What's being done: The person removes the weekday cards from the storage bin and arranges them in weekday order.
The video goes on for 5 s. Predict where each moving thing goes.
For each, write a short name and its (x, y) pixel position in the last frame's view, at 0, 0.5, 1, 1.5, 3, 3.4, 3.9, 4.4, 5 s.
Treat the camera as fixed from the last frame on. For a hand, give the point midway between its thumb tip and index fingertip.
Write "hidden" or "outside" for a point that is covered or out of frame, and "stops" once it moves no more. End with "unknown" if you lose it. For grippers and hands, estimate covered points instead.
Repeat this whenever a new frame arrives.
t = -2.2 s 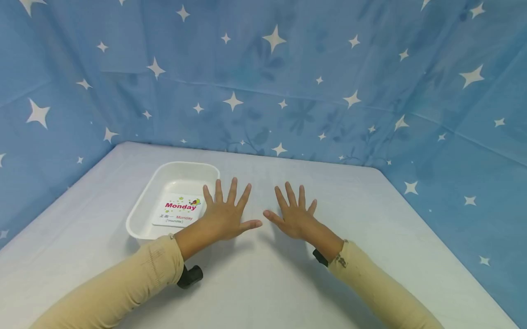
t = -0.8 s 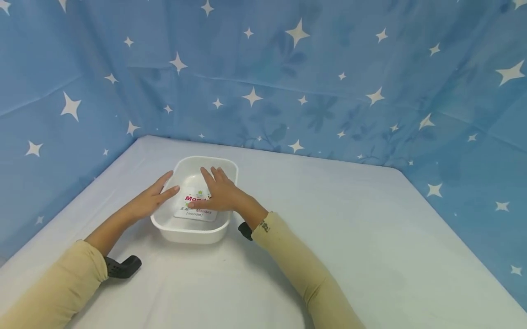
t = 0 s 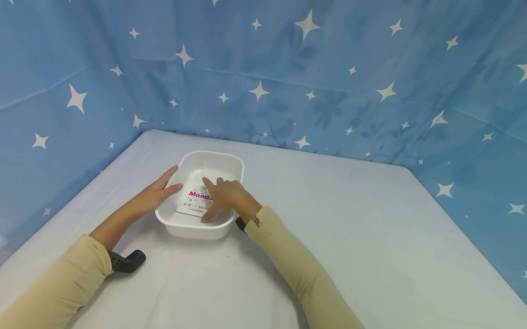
Monday flashcard: (198, 201) (197, 195) (205, 182) (240, 177) (263, 193) (261, 194) stops
right hand: (206, 198) (204, 195) (215, 183) (248, 181) (270, 198) (269, 200) (269, 201) (268, 199) (237, 172)

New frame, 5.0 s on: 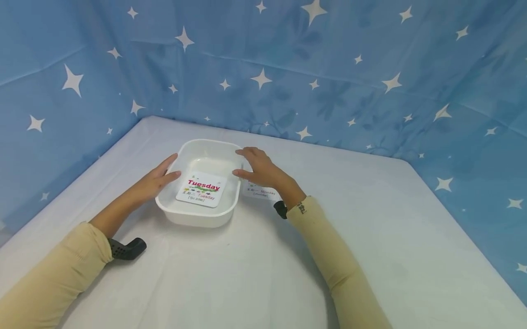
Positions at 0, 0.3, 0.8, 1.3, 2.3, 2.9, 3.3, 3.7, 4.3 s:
Tuesday flashcard: (202, 190) (202, 190) (202, 190) (201, 190) (196, 185) (227, 170) (248, 169) (275, 173) (302, 182)
right hand: (238, 162) (220, 166) (207, 185) (209, 191) (204, 189) (235, 176) (257, 175) (283, 179) (311, 188)

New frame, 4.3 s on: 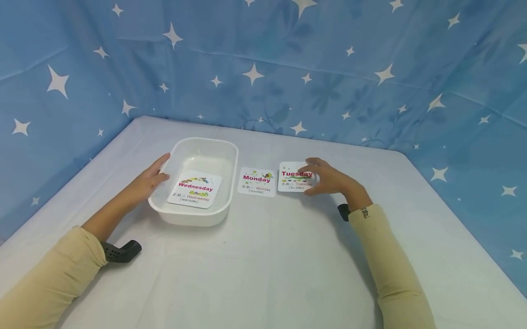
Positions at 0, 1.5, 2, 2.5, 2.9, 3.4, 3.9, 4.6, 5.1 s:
Tuesday flashcard: (296, 177) (297, 186) stops
right hand: (306, 183) (306, 193) (305, 193) (306, 194) (305, 194) (303, 187) (272, 168) (198, 174) (200, 191)

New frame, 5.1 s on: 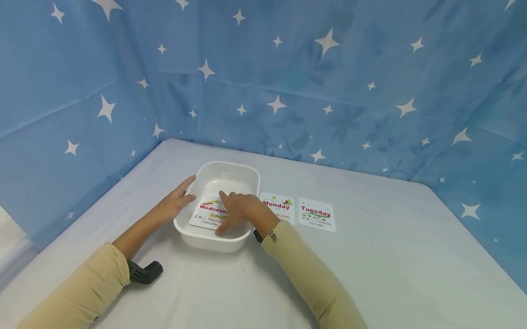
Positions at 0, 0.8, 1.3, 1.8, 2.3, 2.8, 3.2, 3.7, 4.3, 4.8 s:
Wednesday flashcard: (213, 213) (212, 203) (228, 188) (245, 186) (285, 193) (323, 204) (348, 213) (359, 218) stops
right hand: (221, 212) (220, 207) (235, 197) (254, 196) (294, 203) (333, 214) (358, 222) (367, 228) stops

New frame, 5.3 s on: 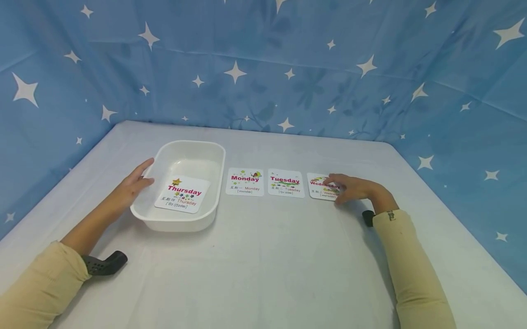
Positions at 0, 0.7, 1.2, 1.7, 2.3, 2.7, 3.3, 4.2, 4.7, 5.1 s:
Thursday flashcard: (182, 194) (182, 194) (182, 194) (182, 194) (182, 194) (182, 194) (182, 194) (182, 193) (177, 187) (187, 169)
right hand: (334, 194) (334, 193) (333, 193) (325, 181) (252, 160) (196, 163) (179, 186) (183, 190) (181, 185) (192, 171)

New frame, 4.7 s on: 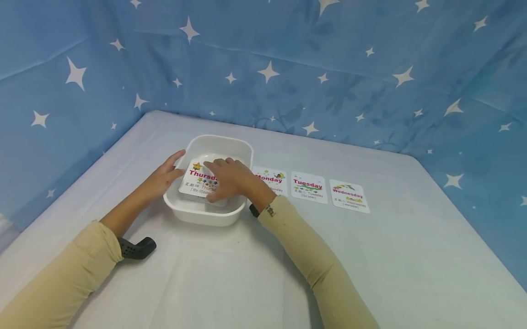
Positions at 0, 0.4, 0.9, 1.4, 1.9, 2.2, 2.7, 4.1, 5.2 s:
Thursday flashcard: (204, 181) (216, 165) (250, 174) (270, 186) (268, 210) (266, 214) (265, 215) (265, 215) (266, 220)
right hand: (210, 179) (224, 168) (257, 175) (274, 191) (274, 215) (272, 218) (271, 219) (271, 218) (211, 184)

